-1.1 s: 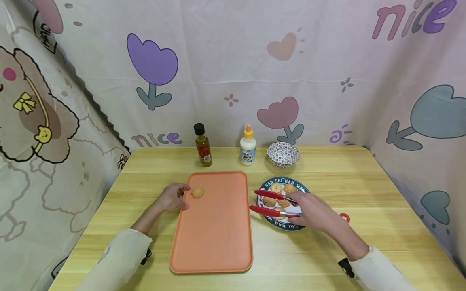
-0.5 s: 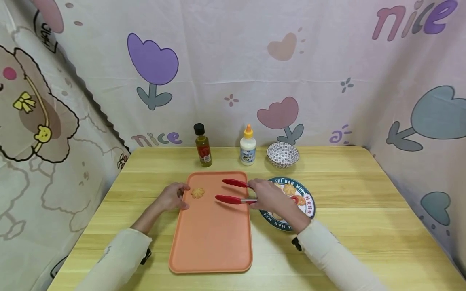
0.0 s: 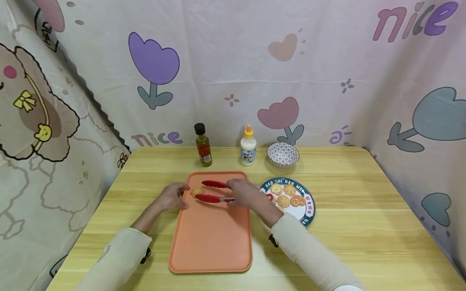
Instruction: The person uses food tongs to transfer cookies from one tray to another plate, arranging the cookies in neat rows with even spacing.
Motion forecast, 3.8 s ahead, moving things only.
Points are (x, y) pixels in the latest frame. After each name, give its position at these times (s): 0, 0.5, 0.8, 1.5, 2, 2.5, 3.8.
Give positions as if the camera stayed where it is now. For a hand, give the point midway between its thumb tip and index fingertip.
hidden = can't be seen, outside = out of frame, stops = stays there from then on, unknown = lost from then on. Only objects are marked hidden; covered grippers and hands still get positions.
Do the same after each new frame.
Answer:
red food tongs: (226, 192) (220, 192) (221, 193) (244, 193) (281, 200) (302, 207) (324, 215)
golden flower-shaped cookie: (197, 192) (197, 191) (198, 191) (220, 191) (252, 194) (270, 199) (270, 200)
right hand: (223, 198) (217, 198) (218, 198) (242, 198) (280, 204) (307, 211) (328, 224)

